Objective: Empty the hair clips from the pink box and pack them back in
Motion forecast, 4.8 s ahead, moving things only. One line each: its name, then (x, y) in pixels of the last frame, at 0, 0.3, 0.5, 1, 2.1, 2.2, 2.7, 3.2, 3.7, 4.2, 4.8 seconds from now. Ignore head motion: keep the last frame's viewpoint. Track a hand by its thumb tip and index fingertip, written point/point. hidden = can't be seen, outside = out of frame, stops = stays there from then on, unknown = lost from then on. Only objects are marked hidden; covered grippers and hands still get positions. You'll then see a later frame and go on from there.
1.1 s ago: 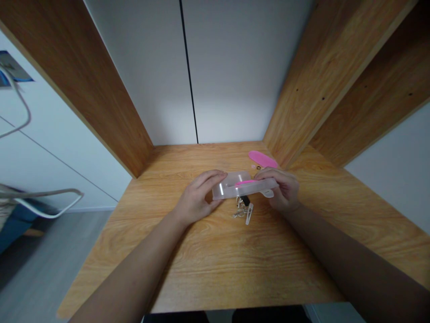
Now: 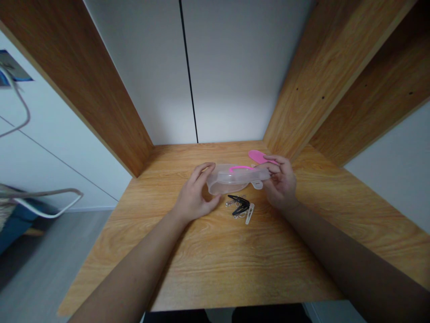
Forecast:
clear plastic box with hinged lid: (233, 179) (228, 175) (225, 178) (226, 175) (223, 175) (222, 175) (222, 174) (222, 175) (222, 175) (225, 177) (226, 178)
black hair clips: (240, 205) (240, 205) (240, 205) (240, 205) (240, 205) (240, 205) (239, 206) (240, 202) (246, 179) (247, 176) (230, 182)
left hand: (221, 195)/(218, 167) (221, 194)/(215, 173) (218, 188)/(212, 176) (220, 191)/(212, 182) (218, 192)/(215, 170) (217, 191)/(215, 170) (217, 190)/(214, 171) (216, 191)/(214, 171) (218, 191)/(215, 171) (221, 195)/(220, 174) (222, 196)/(221, 174)
right hand: (258, 177)/(264, 160) (252, 172)/(256, 162) (249, 173)/(247, 168) (237, 191)/(234, 165) (242, 195)/(244, 191) (241, 210)/(241, 199) (240, 214)/(236, 206) (239, 209)/(242, 205) (243, 181)/(241, 180) (246, 176)/(245, 177) (243, 180)/(236, 183)

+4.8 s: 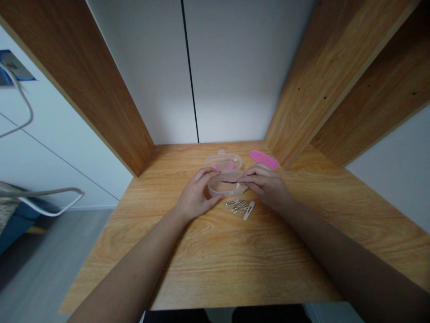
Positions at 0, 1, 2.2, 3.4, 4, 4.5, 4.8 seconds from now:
clear plastic box with hinged lid: (227, 178) (225, 177) (222, 174) (222, 174) (222, 174) (221, 174) (218, 173)
gold bow-shaped hair clips: (239, 207) (239, 207) (241, 205) (237, 193) (243, 177) (253, 169) (244, 185)
flat pale metal hair clip: (249, 211) (249, 211) (250, 205) (240, 213) stops
left hand: (223, 196)/(223, 174) (222, 195)/(221, 173) (219, 190)/(215, 170) (219, 191)/(216, 171) (218, 191)/(216, 171) (217, 190)/(215, 170) (215, 187)/(211, 169)
right hand: (244, 180)/(238, 183) (250, 183)/(240, 184) (245, 210)/(230, 205) (242, 199)/(234, 191) (249, 177)/(249, 175) (257, 160)/(259, 167) (243, 178)/(251, 182)

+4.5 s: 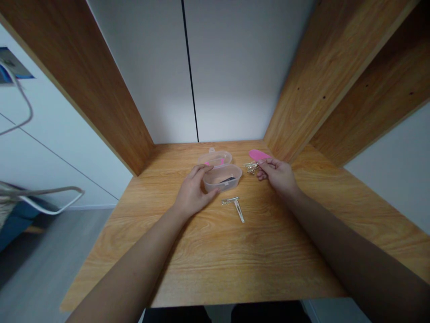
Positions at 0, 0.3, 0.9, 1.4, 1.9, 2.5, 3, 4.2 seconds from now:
gold bow-shaped hair clips: (252, 168) (243, 184) (240, 185) (239, 190) (240, 190) (241, 189) (240, 185) (240, 190)
right hand: (257, 159)/(259, 166) (243, 177)/(250, 181) (244, 177)/(248, 182) (246, 181)/(248, 185) (247, 189)/(241, 185) (241, 189)/(238, 190) (243, 184)/(237, 185) (241, 192)/(237, 192)

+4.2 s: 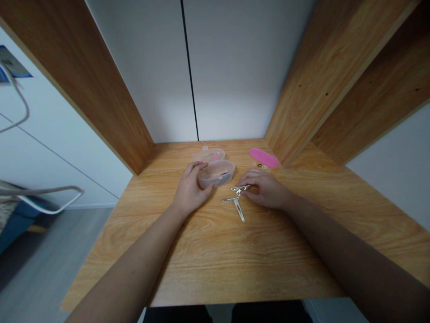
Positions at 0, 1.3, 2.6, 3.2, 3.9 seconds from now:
clear plastic box with hinged lid: (216, 170) (216, 169) (216, 170) (216, 169) (224, 175)
black hair clips: (224, 174) (224, 174) (223, 174) (224, 174) (231, 183)
gold bow-shaped hair clips: (241, 189) (241, 189) (236, 190) (234, 181) (239, 171)
left hand: (212, 184)/(209, 166) (212, 184)/(209, 166) (213, 183)/(209, 166) (212, 184)/(209, 166) (218, 191)/(219, 170)
right hand: (242, 191)/(237, 191) (250, 189)/(241, 187) (242, 190)/(238, 190) (243, 182)/(238, 181) (248, 173)/(243, 171)

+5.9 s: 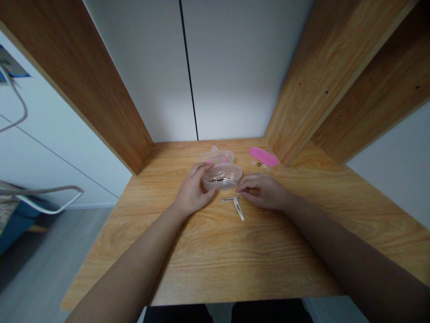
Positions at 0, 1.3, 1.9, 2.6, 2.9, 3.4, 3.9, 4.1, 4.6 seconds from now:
flat pale metal hair clip: (239, 209) (241, 212) (231, 210) (230, 206) (232, 210) (233, 211) (236, 206) (237, 206) (230, 191)
right hand: (240, 193)/(237, 195) (242, 203)/(234, 202) (244, 203)/(240, 206) (241, 206)/(237, 204) (241, 205)/(233, 205) (242, 206)/(233, 208) (238, 214)/(235, 204) (241, 207)/(233, 202) (232, 193)/(233, 192)

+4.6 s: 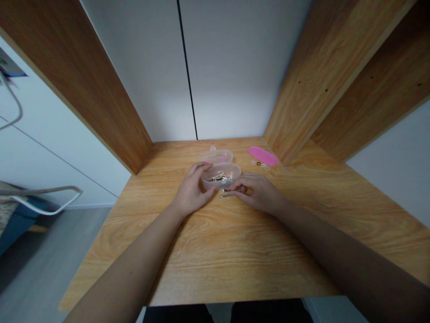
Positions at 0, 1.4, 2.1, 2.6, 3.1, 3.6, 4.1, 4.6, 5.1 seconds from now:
gold bow-shaped hair clips: (219, 179) (219, 179) (219, 178) (219, 179) (226, 184) (226, 183) (226, 183) (221, 180) (221, 180)
flat pale metal hair clip: (229, 190) (229, 202) (230, 203) (234, 190) (237, 176) (232, 177) (228, 180) (224, 177) (224, 177)
thin gold hair clip: (228, 196) (228, 200) (229, 205) (233, 191) (235, 176) (231, 177) hidden hidden hidden
pink oval insert: (263, 156) (263, 156) (263, 156) (263, 156) (263, 156) (263, 156) (262, 156) (259, 156) (247, 167)
small dark hair tie: (259, 163) (259, 163) (259, 163) (259, 163) (259, 163) (259, 163) (259, 163) (258, 164) (249, 177)
left hand: (216, 187)/(214, 166) (215, 187)/(214, 167) (215, 187)/(214, 167) (215, 187)/(213, 166) (220, 194)/(221, 171) (220, 194)/(220, 171) (220, 192)/(220, 170) (218, 189)/(216, 167) (218, 189)/(216, 168)
right hand: (231, 193)/(232, 192) (233, 203)/(221, 197) (233, 205)/(223, 203) (235, 193)/(228, 190) (239, 178)/(237, 175) (238, 178)/(237, 173) (264, 161)/(259, 151) (258, 170)/(257, 158) (258, 172)/(248, 166)

